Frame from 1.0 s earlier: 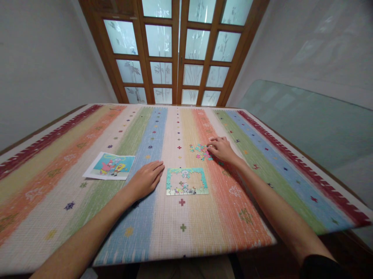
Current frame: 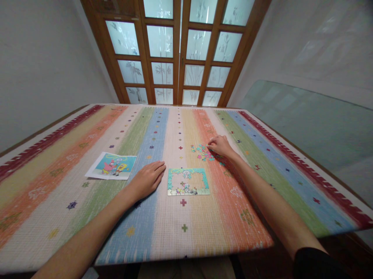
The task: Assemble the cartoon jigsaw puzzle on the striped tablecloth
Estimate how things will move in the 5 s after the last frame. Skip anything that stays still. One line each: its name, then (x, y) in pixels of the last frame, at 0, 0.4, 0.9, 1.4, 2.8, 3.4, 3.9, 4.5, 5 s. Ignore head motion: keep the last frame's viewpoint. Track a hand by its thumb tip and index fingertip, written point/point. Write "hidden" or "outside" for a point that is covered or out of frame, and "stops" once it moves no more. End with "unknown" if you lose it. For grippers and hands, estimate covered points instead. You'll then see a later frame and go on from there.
small turquoise jigsaw piece: (209, 146) (208, 145) (208, 145) (207, 157) (214, 172) (214, 168) (215, 167) (214, 167) (212, 160)
right hand: (208, 146)/(207, 147) (208, 146)/(207, 148) (208, 145)/(208, 146) (209, 159)/(205, 157) (217, 174)/(215, 175) (217, 169)/(215, 170) (218, 169)/(215, 169) (218, 169)/(215, 169) (214, 162)/(210, 162)

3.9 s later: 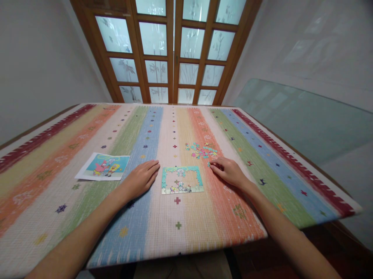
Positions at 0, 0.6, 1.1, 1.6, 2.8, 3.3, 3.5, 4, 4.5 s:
small pale blue jigsaw piece: hidden hidden (191, 148) (188, 146) (187, 145) (187, 145) (185, 143) (187, 154) (188, 167)
right hand: (212, 167)/(209, 166) (211, 166)/(209, 166) (208, 160)/(204, 160) (191, 145)/(185, 146) (188, 145)/(187, 144) (189, 144)/(188, 144) (187, 143)/(184, 140) (187, 158)/(185, 154) (188, 172)/(187, 170)

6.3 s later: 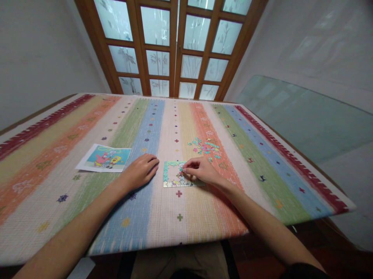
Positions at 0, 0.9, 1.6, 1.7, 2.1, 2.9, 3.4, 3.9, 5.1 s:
left hand: (157, 167)/(159, 165) (158, 167)/(160, 165) (158, 167)/(160, 166) (158, 167)/(160, 166) (158, 167)/(160, 165) (158, 167)/(160, 166) (158, 167)/(160, 166) (157, 167)/(159, 165) (168, 188)/(170, 159)
right hand: (183, 172)/(183, 173) (185, 171)/(183, 173) (184, 173)/(182, 175) (182, 175)/(183, 177) (182, 176)/(185, 180) (186, 179)/(184, 183) (187, 180)/(184, 184) (186, 179)/(181, 179) (203, 190)/(197, 158)

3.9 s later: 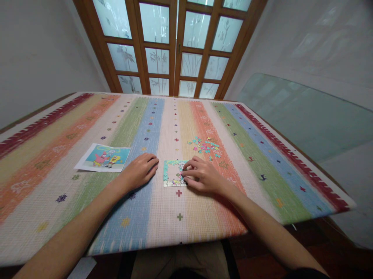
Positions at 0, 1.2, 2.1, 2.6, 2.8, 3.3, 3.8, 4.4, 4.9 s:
left hand: (157, 167)/(159, 165) (168, 187)/(170, 159) (167, 185)/(170, 159) stops
right hand: (185, 179)/(181, 179) (203, 189)/(197, 157) (202, 185)/(195, 158) (205, 183)/(198, 158) (204, 184)/(198, 160) (204, 183)/(198, 160) (205, 183)/(198, 162) (206, 183)/(199, 167) (205, 184)/(198, 169)

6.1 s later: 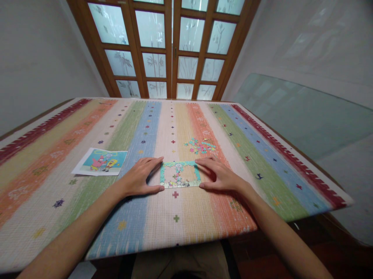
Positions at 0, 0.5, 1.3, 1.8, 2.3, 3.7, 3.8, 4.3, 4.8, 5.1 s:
small turquoise jigsaw piece: hidden hidden (208, 160) (207, 159) (206, 160) (193, 168) (189, 171) (183, 175) stops
left hand: (162, 187)/(164, 160) (162, 185)/(164, 160) (154, 166)/(146, 176) stops
right hand: (201, 186)/(194, 164) (201, 185)/(193, 164) (213, 161)/(210, 158) (209, 162)/(207, 162) (206, 162)/(207, 162) (194, 169)/(194, 170) (189, 172)/(189, 173) (184, 176)/(184, 179) stops

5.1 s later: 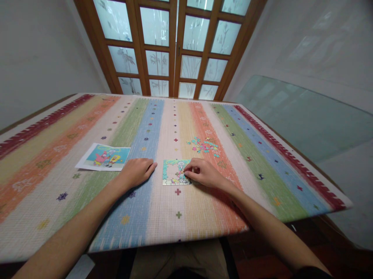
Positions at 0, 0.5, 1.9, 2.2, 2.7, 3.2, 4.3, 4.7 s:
right hand: (187, 173)/(185, 175) (185, 187)/(185, 184) (199, 159)/(195, 159) (202, 148)/(199, 146) (202, 148)/(199, 147) (214, 146)/(208, 144) (215, 149)/(214, 151) (214, 149)/(212, 150)

